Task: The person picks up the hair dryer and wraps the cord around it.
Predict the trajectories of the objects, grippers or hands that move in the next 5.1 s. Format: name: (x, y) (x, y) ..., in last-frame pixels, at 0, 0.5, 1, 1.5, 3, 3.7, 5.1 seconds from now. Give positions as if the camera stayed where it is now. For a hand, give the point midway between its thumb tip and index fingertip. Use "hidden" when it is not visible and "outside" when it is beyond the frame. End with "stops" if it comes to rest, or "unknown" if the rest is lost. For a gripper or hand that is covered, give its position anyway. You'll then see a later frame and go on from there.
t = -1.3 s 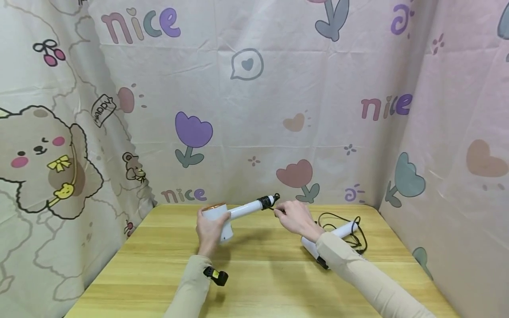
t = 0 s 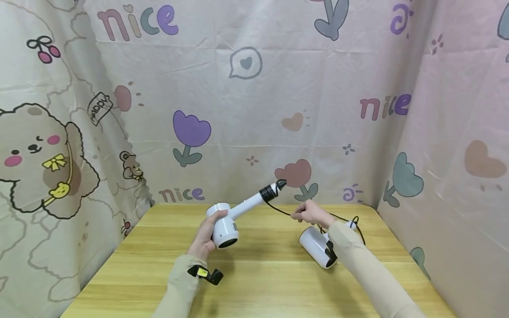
white hair dryer with black cord: (235, 213) (243, 224) (244, 227) (245, 229) (241, 218) (245, 222) (249, 230)
left hand: (219, 215) (229, 224) (230, 221) (231, 223) (224, 213) (230, 218) (231, 214)
right hand: (287, 218) (293, 210) (286, 202) (278, 201) (266, 212) (267, 212) (272, 237)

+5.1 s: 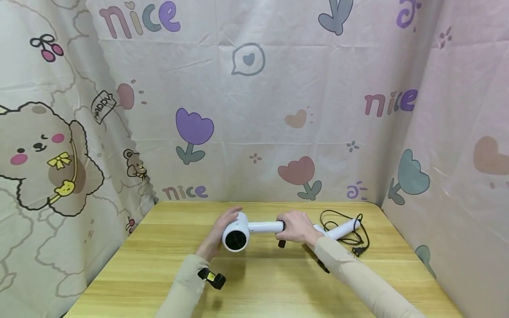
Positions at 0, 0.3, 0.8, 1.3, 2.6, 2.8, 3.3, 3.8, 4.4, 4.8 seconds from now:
white hair dryer with black cord: (252, 228) (254, 227) (248, 228) (234, 230) (232, 242) (232, 242) (233, 243) stops
left hand: (234, 212) (234, 216) (233, 223) (221, 222) (218, 233) (218, 233) (217, 231) (223, 225) (266, 234) (297, 244)
right hand: (275, 235) (273, 242) (263, 243) (253, 231) (254, 235) (254, 233) (256, 231) (266, 226) (296, 220) (321, 220)

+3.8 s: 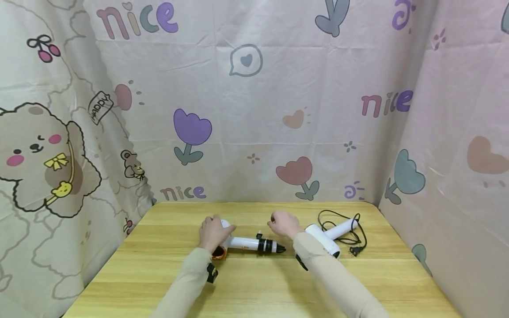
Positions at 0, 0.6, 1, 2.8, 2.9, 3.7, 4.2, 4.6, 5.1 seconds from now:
white hair dryer with black cord: (329, 236) (329, 236) (329, 236) (318, 239) (315, 235) (278, 221) (263, 217) (261, 219) (262, 224)
left hand: (221, 225) (264, 235) (295, 244) (301, 243) (300, 241) (264, 219) (250, 213) (248, 215) (250, 217)
right hand: (264, 226) (294, 220) (319, 220) unknown

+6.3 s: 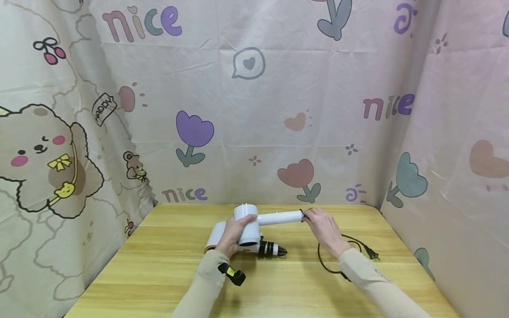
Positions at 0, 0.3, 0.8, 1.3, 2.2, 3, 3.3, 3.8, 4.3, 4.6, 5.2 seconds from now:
white hair dryer with black cord: (262, 220) (260, 217) (260, 212) (256, 213) (256, 219) (258, 227) (254, 223) (253, 219) (254, 218) (252, 217) (249, 213)
left hand: (246, 217) (244, 214) (243, 210) (240, 211) (241, 218) (243, 222) (239, 221) (236, 216) (238, 214) (236, 211) (231, 209)
right hand: (298, 219) (297, 212) (300, 204) (296, 214) (298, 225) (298, 221) (294, 216) (290, 215) (292, 213) (293, 209) (292, 216)

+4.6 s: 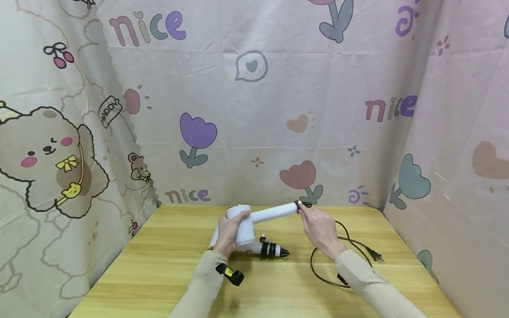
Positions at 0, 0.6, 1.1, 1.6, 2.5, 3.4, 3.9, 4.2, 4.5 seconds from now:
white hair dryer with black cord: (254, 217) (251, 214) (255, 220) (259, 227) (254, 222) (245, 208) (249, 213) (254, 223) (254, 229)
left hand: (238, 211) (233, 209) (240, 216) (244, 221) (236, 217) (226, 207) (233, 212) (241, 220) (241, 224)
right hand: (295, 210) (294, 217) (304, 220) (301, 216) (291, 215) (296, 217) (301, 219) (304, 213) (298, 209)

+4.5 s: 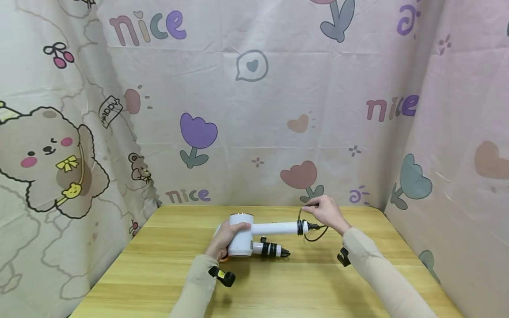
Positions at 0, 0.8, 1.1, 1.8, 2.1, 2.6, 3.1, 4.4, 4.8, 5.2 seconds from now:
white hair dryer with black cord: (255, 230) (253, 224) (251, 219) (248, 216) (247, 214) (249, 216) (254, 224) (254, 220) (251, 214) (250, 214)
left hand: (242, 224) (235, 219) (233, 214) (230, 212) (229, 210) (229, 212) (240, 221) (234, 214) (230, 209) (230, 211)
right hand: (299, 210) (290, 214) (289, 213) (291, 213) (290, 219) (294, 220) (298, 215) (287, 211) (286, 209) (289, 213)

